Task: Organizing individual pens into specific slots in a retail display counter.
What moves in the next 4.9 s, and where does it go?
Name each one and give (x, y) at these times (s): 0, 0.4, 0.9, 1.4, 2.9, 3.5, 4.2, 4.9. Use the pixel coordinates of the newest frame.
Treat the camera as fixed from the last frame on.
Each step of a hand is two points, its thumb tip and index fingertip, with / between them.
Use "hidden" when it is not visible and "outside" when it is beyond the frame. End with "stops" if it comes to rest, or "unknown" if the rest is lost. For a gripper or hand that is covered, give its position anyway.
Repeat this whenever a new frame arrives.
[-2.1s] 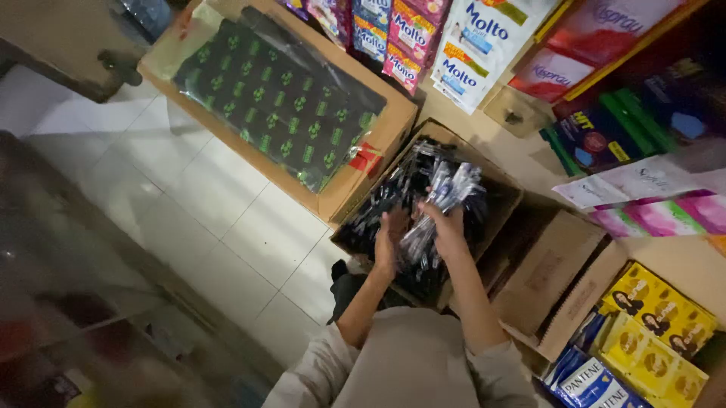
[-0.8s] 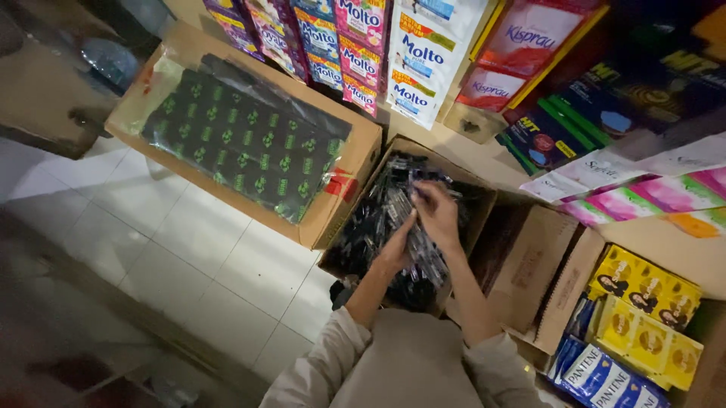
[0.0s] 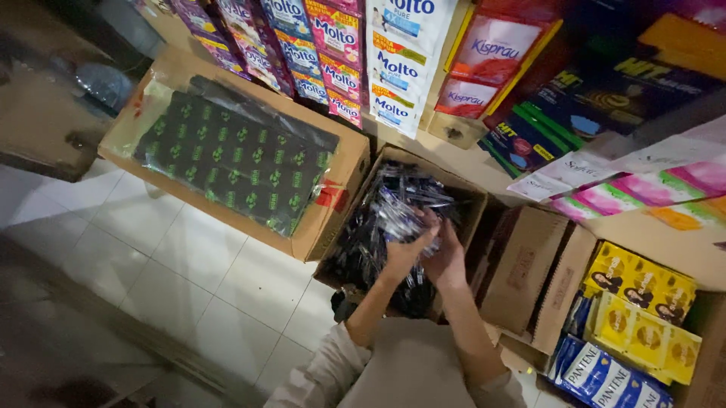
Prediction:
bunch of clear pens: (406, 224) (404, 220) (418, 243) (420, 247) outside outside outside hidden
left hand: (439, 233)/(423, 220) (445, 232)/(427, 215) (440, 272)/(433, 262) (430, 231)/(440, 248) outside outside outside unknown
right hand: (448, 216)/(430, 211) (437, 230)/(423, 231) (425, 228)/(437, 216) (423, 230)/(426, 231) outside outside outside unknown

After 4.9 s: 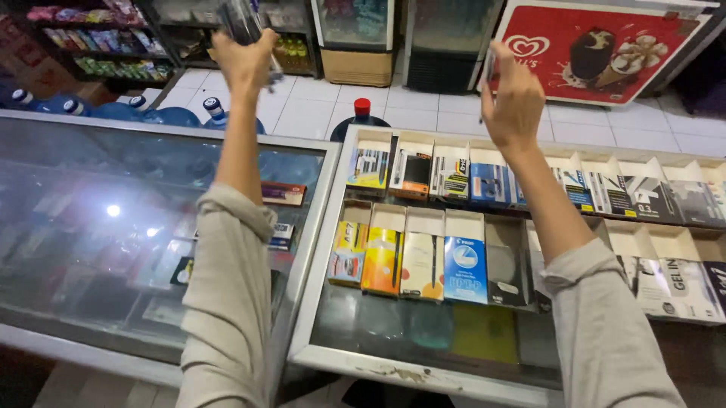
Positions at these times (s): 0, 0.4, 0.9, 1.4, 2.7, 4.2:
bunch of clear pens: (244, 28) (374, 204) (369, 250) (371, 246) (372, 245) (378, 251)
clear pen with black ink: (488, 79) (471, 111) (450, 146) (431, 166) stops
clear pen with black ink: hidden hidden hidden hidden (467, 119) (446, 157)
left hand: (268, 32)/(263, 30) (393, 217)/(396, 219) (389, 260)/(386, 251) (390, 255)/(387, 244) (387, 255)/(395, 238) (394, 264)/(405, 260)
right hand: (489, 76)/(492, 40) (470, 111)/(485, 76) (445, 152)/(455, 124) (438, 157)/(434, 147) (464, 122)/(483, 85) (394, 238)/(397, 199)

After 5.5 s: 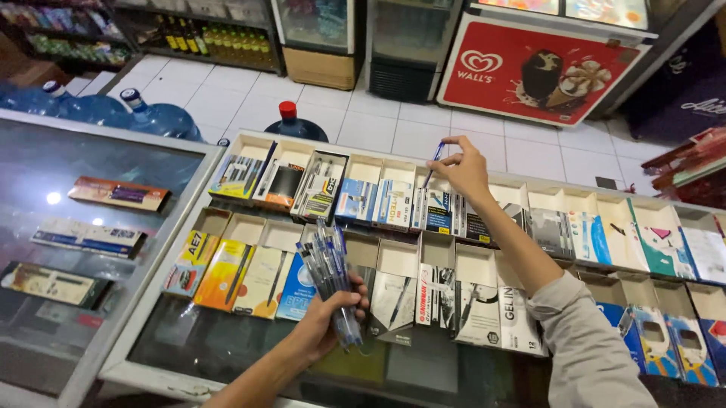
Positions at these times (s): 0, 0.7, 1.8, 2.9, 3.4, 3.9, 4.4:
clear pen with blue cap: (432, 167) hidden (428, 200) hidden hidden hidden hidden
clear pen with blue cap: hidden hidden (475, 139) (426, 190) stops
clear pen with blue cap: hidden hidden hidden hidden (339, 260) (388, 220) (454, 159)
left hand: (354, 299)/(359, 280) (362, 296)/(368, 276) (356, 303)/(373, 273) (354, 302)/(373, 272) (357, 306)/(367, 294) (364, 306)/(380, 278) (360, 306)/(378, 277)
right hand: (428, 165)/(442, 142) (419, 188)/(418, 180) (473, 141)/(507, 105) (424, 178)/(439, 162) (348, 292)/(337, 245) (391, 222)/(402, 181) (452, 159)/(462, 129)

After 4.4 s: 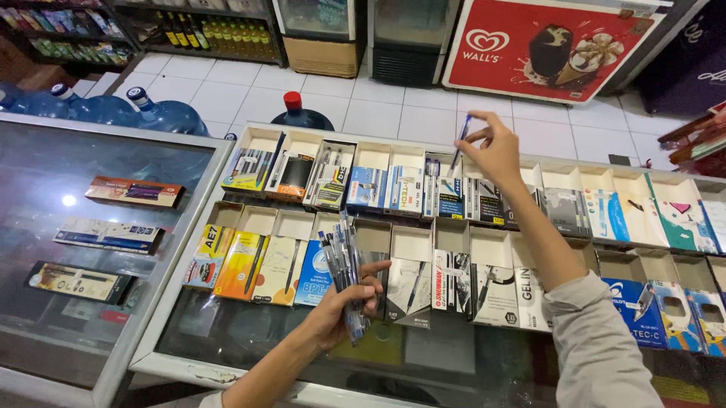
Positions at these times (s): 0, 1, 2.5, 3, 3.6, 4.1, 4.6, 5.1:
bunch of clear pens: (345, 278) (353, 280) (336, 283) (378, 304) (484, 333) (484, 330) (500, 334) (496, 334)
clear pen with blue cap: (459, 143) (454, 173) hidden hidden hidden hidden hidden hidden
clear gel pen: hidden (360, 245) outside (719, 238) (611, 247) (601, 259) (598, 263) hidden
left hand: (371, 292)/(387, 264) (375, 301)/(396, 274) (357, 301)/(377, 271) (404, 322)/(415, 290) (517, 329)/(504, 300) (511, 330)/(504, 299) (534, 347)/(528, 308) (527, 345)/(517, 333)
right hand: (457, 142)/(467, 111) (362, 253)/(354, 224) outside (721, 241)/outside (602, 250)/(613, 219) (604, 265)/(599, 240) (600, 263)/(601, 250) (552, 366)/(536, 305)

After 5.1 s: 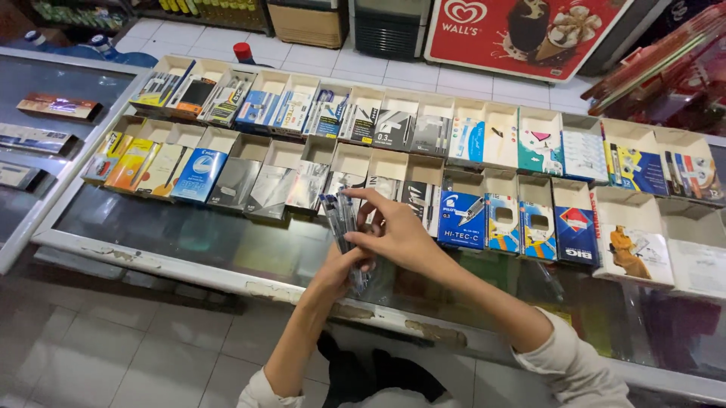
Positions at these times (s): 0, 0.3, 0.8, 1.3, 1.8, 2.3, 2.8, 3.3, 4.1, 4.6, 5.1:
clear gel pen: (347, 221) (360, 218) (495, 151) (472, 169) (457, 186) hidden hidden hidden hidden hidden hidden
clear gel pen: hidden hidden hidden hidden hidden hidden (363, 221) (451, 156) (461, 174) (452, 184) hidden
left hand: (372, 249)/(369, 242) (376, 245)/(368, 240) (371, 244)/(367, 233) (371, 244)/(368, 232) (371, 244)/(367, 229) (378, 249)/(376, 233) (386, 257)/(380, 248) (378, 249)/(377, 239) (373, 245)/(372, 235) (377, 247)/(376, 234) (381, 254)/(384, 246)
right hand: (347, 241)/(345, 193) (354, 230)/(360, 183) (495, 144)/(528, 112) (462, 171)/(480, 142) (460, 182)/(460, 177) (421, 188)/(418, 172) (358, 232)/(358, 190) (453, 160)/(481, 112) (456, 186)/(461, 158) (458, 188)/(459, 170) (369, 228)/(369, 203)

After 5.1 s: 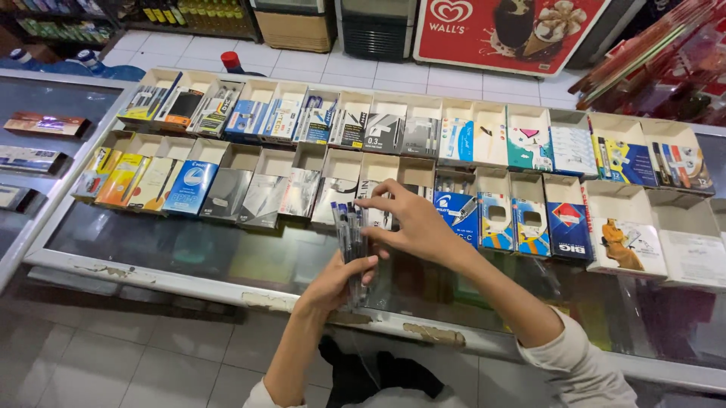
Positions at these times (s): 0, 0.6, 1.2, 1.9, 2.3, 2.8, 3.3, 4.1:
clear gel pen: (363, 229) (376, 218) (490, 149) (462, 173) (451, 179) (451, 178) hidden hidden
left hand: (376, 258)/(379, 249) (374, 248)/(379, 249) (374, 249)/(379, 235) (369, 251)/(374, 235) (368, 250)/(373, 234) (369, 250)/(374, 235) (369, 246)/(376, 231) (375, 260)/(373, 257)
right hand: (362, 233)/(361, 207) (389, 195)/(389, 175) (494, 146)/(527, 113) (459, 188)/(468, 157) (455, 187)/(458, 175) (450, 187)/(452, 166) (426, 201)/(422, 184) (358, 252)/(356, 208)

